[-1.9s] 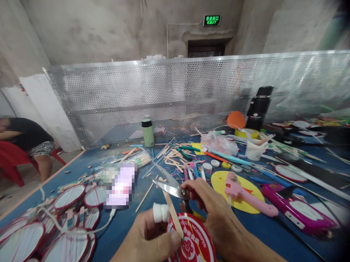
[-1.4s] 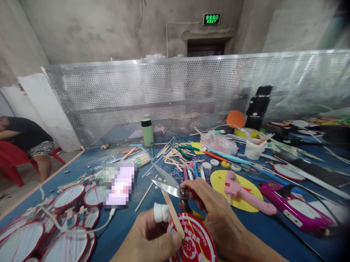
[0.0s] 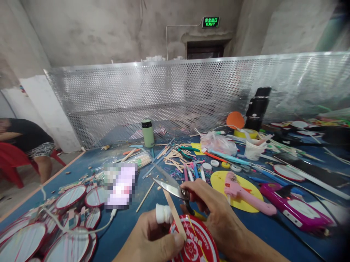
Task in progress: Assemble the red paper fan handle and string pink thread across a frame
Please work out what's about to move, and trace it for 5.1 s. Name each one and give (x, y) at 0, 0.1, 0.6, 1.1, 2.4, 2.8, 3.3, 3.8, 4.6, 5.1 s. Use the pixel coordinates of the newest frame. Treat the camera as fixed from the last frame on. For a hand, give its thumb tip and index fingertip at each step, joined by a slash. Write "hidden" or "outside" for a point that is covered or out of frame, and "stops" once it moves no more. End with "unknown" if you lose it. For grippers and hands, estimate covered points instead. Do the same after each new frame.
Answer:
scissors with red and yellow handles: (185, 195) (185, 195) (187, 196) (187, 195) (187, 191) (194, 197) stops
red round paper fan with wooden handle: (191, 245) (191, 245) (193, 246) (193, 246) (181, 232) (182, 232) (186, 257) (174, 222) (166, 197) (158, 189)
left hand: (186, 238)/(193, 233) (186, 238)/(193, 234) (187, 240)/(197, 232) (187, 241)/(195, 233) (182, 220)/(181, 218) (180, 215)/(184, 214) (183, 243)/(189, 232) (176, 207)/(182, 209) (162, 193)/(158, 201) (155, 189)/(150, 194)
right hand: (181, 212)/(182, 195) (181, 211)/(182, 195) (184, 210)/(184, 195) (183, 207)/(183, 194) (190, 197)/(187, 186) (194, 201)/(189, 188) (182, 218)/(166, 207) (179, 209)/(181, 210) (181, 208)/(181, 224) unknown

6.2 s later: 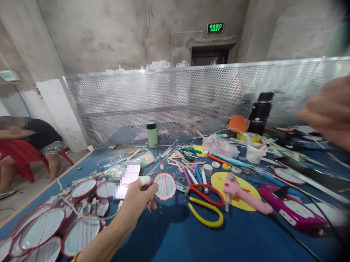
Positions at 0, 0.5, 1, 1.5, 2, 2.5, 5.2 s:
red round paper fan with wooden handle: (164, 186) (166, 193) (86, 191) (97, 183) (79, 191) stops
left hand: (159, 185)/(153, 194) (160, 187)/(158, 194) (77, 185)/(79, 189) (92, 174)/(93, 174) (111, 167)/(104, 174) (170, 161)/(170, 164) (215, 141)/(212, 143)

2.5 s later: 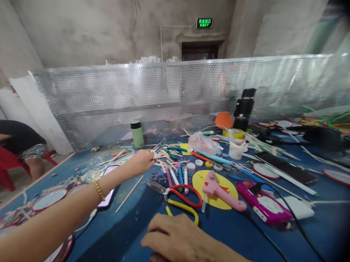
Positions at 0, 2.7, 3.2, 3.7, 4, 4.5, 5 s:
scissors with red and yellow handles: (174, 196) (174, 196) (174, 196) (174, 196) (174, 196) (174, 196) (172, 204)
round white frame with red rim: hidden (201, 138) (179, 130) (182, 125) (164, 150) (124, 173) (133, 186)
translucent plastic bag: (204, 143) (204, 143) (187, 140) (187, 140) (182, 139) stops
left hand: (152, 161)/(153, 164) (200, 138)/(197, 140) (183, 128)/(180, 126) (184, 128)/(181, 126) (159, 151)/(158, 152) (122, 171)/(122, 169) (131, 179)/(132, 178)

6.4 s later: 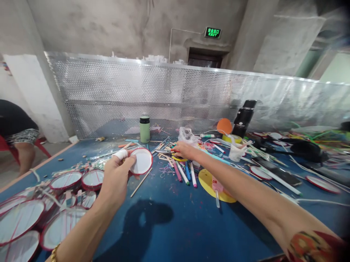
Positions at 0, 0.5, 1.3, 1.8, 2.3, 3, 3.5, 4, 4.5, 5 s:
round white frame with red rim: (140, 161) (161, 183) (168, 207) (166, 214) (167, 216) (163, 221) (158, 198) (159, 182) (163, 179) (168, 188)
pink thread: hidden hidden (172, 177) (172, 185) (172, 187) (180, 181) (162, 184) (160, 177) (164, 177) (167, 177)
left hand: (139, 156)/(139, 156) (159, 176)/(158, 175) (173, 183)/(171, 179) (171, 187)/(173, 193) (173, 188)/(172, 192) (180, 186)/(168, 196) (160, 167)/(152, 184) (155, 163)/(153, 176) (164, 176)/(162, 180) (167, 184)/(168, 187)
right hand: (173, 155)/(172, 150) (159, 165)/(159, 160) (175, 176)/(178, 181) (173, 187)/(176, 195) (171, 186)/(175, 194) (188, 165)/(189, 170) (172, 193)/(167, 197) (170, 187)/(160, 180) (172, 185)/(165, 183) (173, 177)/(167, 179)

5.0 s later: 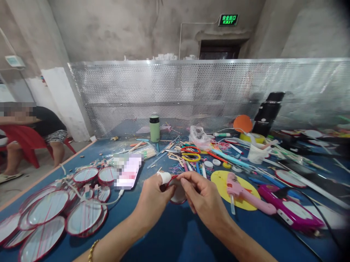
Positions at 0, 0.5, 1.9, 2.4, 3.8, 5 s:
round white frame with red rim: (177, 189) (179, 193) (164, 172) (171, 179) (180, 176) (187, 169)
pink thread: (176, 178) (178, 180) (164, 171) (171, 179) (180, 176) (187, 169)
left hand: (176, 185)/(177, 189) (177, 189)/(180, 198) (164, 169)/(162, 178) (171, 174)/(167, 185) (178, 176)/(176, 187) (178, 179)/(177, 180)
right hand: (181, 179)/(175, 180) (182, 178)/(177, 182) (173, 189)/(178, 181) (174, 193)/(171, 180) (180, 174)/(183, 176) (186, 170)/(188, 169)

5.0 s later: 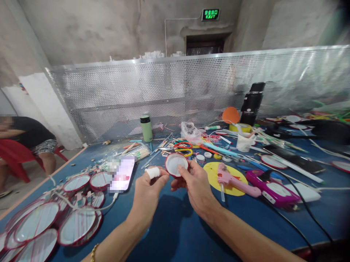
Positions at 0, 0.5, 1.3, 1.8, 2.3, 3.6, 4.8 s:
round white frame with red rim: (177, 164) (176, 166) (174, 169) (163, 180) (160, 182) (160, 183) (163, 186)
pink thread: (177, 164) (176, 166) (174, 169) (163, 180) (160, 182) (160, 183) (163, 186)
left hand: (168, 175)/(168, 176) (169, 174)/(168, 176) (159, 166)/(158, 168) (159, 179)/(157, 186) (155, 185)/(157, 180) (155, 185)/(158, 179) (157, 187)/(161, 181)
right hand: (176, 165)/(178, 164) (176, 166)/(179, 165) (175, 168)/(177, 168) (176, 166)/(176, 167) (171, 162)/(173, 157) (173, 161)/(174, 156) (185, 162)/(185, 157)

